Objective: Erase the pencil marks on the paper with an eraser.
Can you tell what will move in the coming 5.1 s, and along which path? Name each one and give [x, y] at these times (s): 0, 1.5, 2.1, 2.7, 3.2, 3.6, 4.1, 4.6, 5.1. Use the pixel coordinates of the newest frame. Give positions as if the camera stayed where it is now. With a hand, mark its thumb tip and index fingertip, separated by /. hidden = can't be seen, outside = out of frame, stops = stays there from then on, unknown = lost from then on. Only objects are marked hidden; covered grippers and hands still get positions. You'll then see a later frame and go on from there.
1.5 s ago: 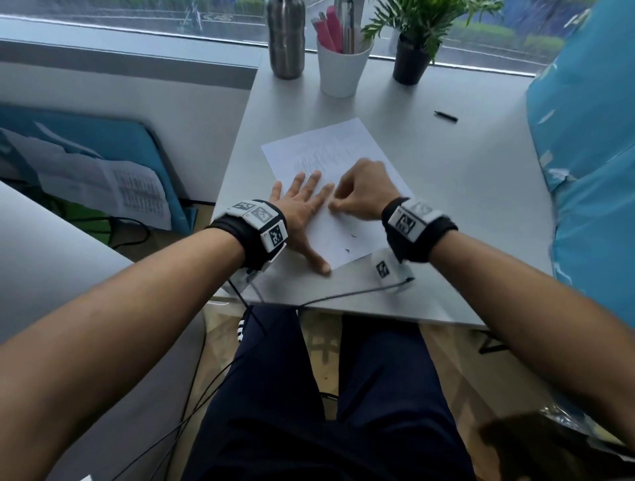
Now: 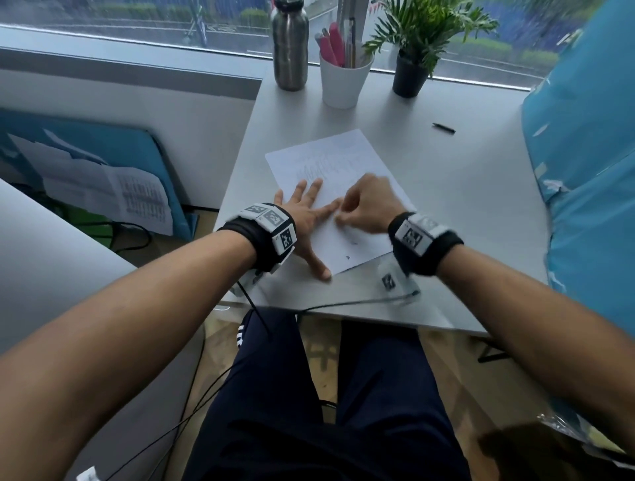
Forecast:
small eraser: [338, 221] [381, 217] [381, 217] [382, 218] [317, 203] [320, 199] [320, 204] [318, 208] [319, 210]
left hand: [326, 279]/[340, 196] [365, 307]/[371, 251] [354, 266]/[355, 218] [343, 248]/[340, 201] [327, 247]/[308, 173] [328, 245]/[312, 173] [328, 247]/[317, 176] [329, 248]/[320, 177] [329, 248]/[326, 177]
right hand: [339, 219]/[344, 219] [381, 213]/[386, 213] [381, 212]/[387, 212] [381, 212]/[387, 213] [316, 200]/[319, 195] [317, 196]/[318, 196] [320, 197]/[322, 196] [322, 199]/[324, 199] [326, 199]/[327, 196]

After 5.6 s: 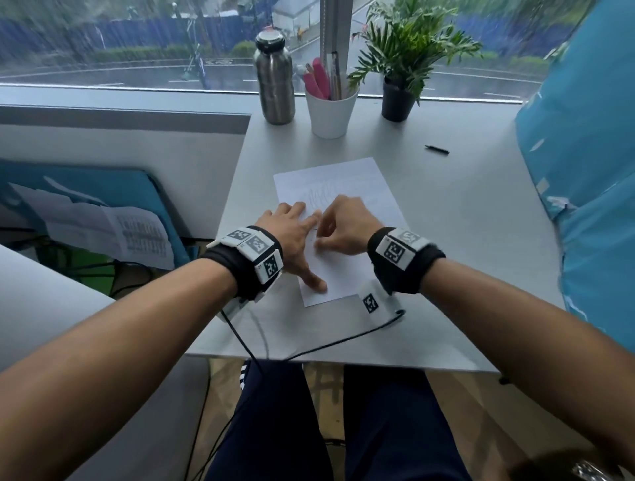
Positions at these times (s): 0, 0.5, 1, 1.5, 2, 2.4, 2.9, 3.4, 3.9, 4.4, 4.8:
small eraser: [317, 246] [321, 245] [330, 244] [332, 243] [345, 232] [338, 244] [347, 242] [359, 225] [350, 237] [364, 228] [368, 223]
left hand: [327, 291]/[320, 212] [328, 292]/[328, 217] [326, 293]/[330, 208] [325, 295]/[330, 209] [330, 297]/[348, 216] [329, 298]/[346, 215] [329, 298]/[349, 211] [363, 268]/[358, 207] [359, 278]/[359, 205] [359, 278]/[363, 206] [360, 279]/[370, 206]
right hand: [323, 238]/[326, 233] [328, 237]/[328, 234] [334, 235]/[336, 231] [333, 235]/[336, 231] [345, 229]/[347, 228] [346, 233]/[348, 231] [352, 234]/[354, 231] [361, 219]/[362, 218] [354, 230]/[354, 229] [364, 226]/[366, 222] [375, 221]/[376, 219]

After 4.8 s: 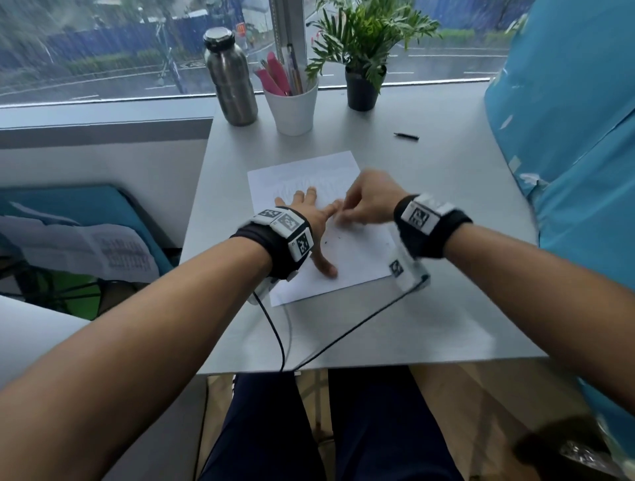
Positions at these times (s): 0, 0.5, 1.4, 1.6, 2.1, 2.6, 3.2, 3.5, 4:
small eraser: [338, 219] [338, 238] [364, 222] [365, 256] [364, 232] [371, 259] [367, 224] stops
left hand: [335, 279]/[341, 201] [335, 278]/[342, 197] [332, 277]/[353, 201] [333, 277]/[355, 200] [332, 277]/[355, 199] [330, 279]/[355, 202] [315, 279]/[345, 217] [384, 362]/[389, 286] [396, 336]/[393, 269]
right hand: [344, 216]/[346, 215] [341, 234]/[342, 229] [363, 220]/[364, 216] [366, 253]/[366, 249] [364, 232]/[363, 227] [370, 254]/[369, 251] [366, 222]/[364, 219] stops

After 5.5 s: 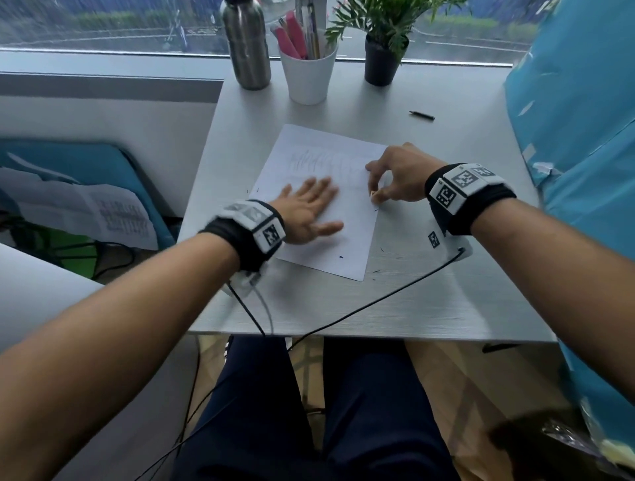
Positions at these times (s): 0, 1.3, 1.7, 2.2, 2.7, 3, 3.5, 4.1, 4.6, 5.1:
white paper sheet with pencil marks: [317, 196] [323, 194] [333, 194] [347, 212] stops
small eraser: [376, 200] [345, 245] [376, 224] [359, 245] [332, 246] [339, 233] [336, 232] [338, 220] [349, 203] [354, 202]
left hand: [341, 226]/[335, 185] [335, 253]/[346, 185] [338, 244]/[352, 209] [345, 262]/[337, 203] [331, 274]/[337, 186] [332, 274]/[339, 186] [333, 275]/[345, 186] stops
right hand: [374, 196]/[371, 192] [347, 240]/[347, 235] [377, 220]/[375, 214] [361, 241]/[359, 238] [333, 238]/[334, 236] [337, 229]/[339, 226] [335, 229]/[336, 227] [337, 217]/[339, 215] [346, 200]/[351, 198] [351, 199]/[353, 197]

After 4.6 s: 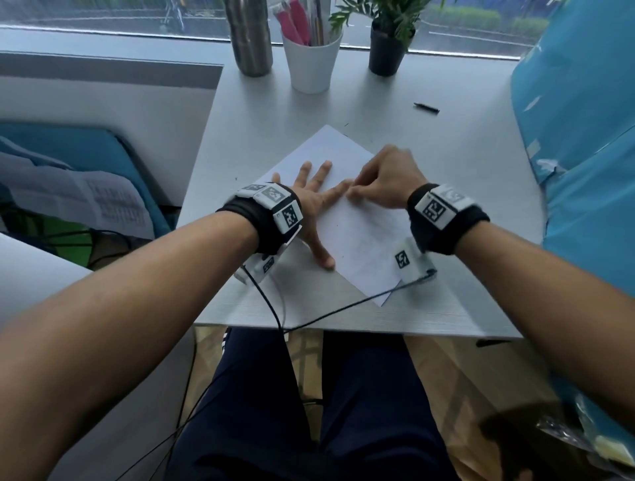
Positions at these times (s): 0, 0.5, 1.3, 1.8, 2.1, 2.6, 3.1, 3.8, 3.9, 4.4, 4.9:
small eraser: [350, 196] [356, 195] [352, 208] [349, 220] [388, 194] [384, 182] [370, 190] [379, 180] [351, 216] [356, 200] [379, 173]
left hand: [331, 270]/[349, 178] [331, 271]/[349, 177] [330, 271]/[351, 178] [331, 271]/[352, 176] [332, 264]/[351, 178] [351, 251]/[365, 167] [351, 250]/[365, 163] [348, 253]/[368, 164] [348, 255]/[368, 163] [350, 255]/[366, 164] [351, 253]/[358, 160]
right hand: [348, 194]/[352, 191] [353, 192]/[355, 190] [354, 202]/[357, 199] [350, 215]/[352, 211] [387, 193]/[392, 190] [383, 181]/[388, 178] [369, 186]/[372, 185] [380, 176]/[383, 174] [359, 210]/[361, 208] [359, 198]/[365, 198] [378, 170]/[384, 170]

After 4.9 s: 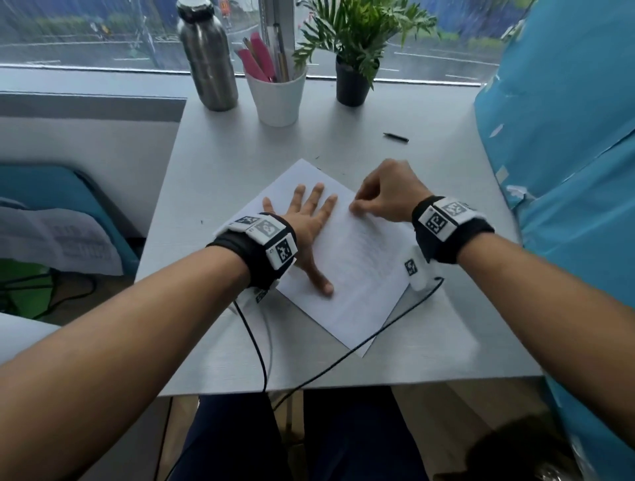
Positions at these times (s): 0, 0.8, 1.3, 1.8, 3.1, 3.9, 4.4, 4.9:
white paper sheet with pencil marks: [319, 250] [319, 250] [319, 250] [319, 250] [319, 250] [295, 252] stops
small eraser: [353, 209] [348, 208] [356, 192] [333, 226] [373, 223] [335, 269] [338, 263] [351, 264]
left hand: [329, 297]/[331, 196] [331, 297]/[324, 194] [330, 296]/[326, 193] [329, 297]/[335, 197] [326, 296]/[340, 199] [329, 323]/[327, 234] [323, 330]/[330, 235] [323, 337]/[334, 236]
right hand: [352, 207]/[358, 205] [348, 207]/[353, 204] [356, 191]/[361, 191] [340, 224]/[347, 222] [373, 220]/[378, 218] [334, 270]/[334, 264] [338, 262]/[340, 260] [351, 265]/[352, 263]

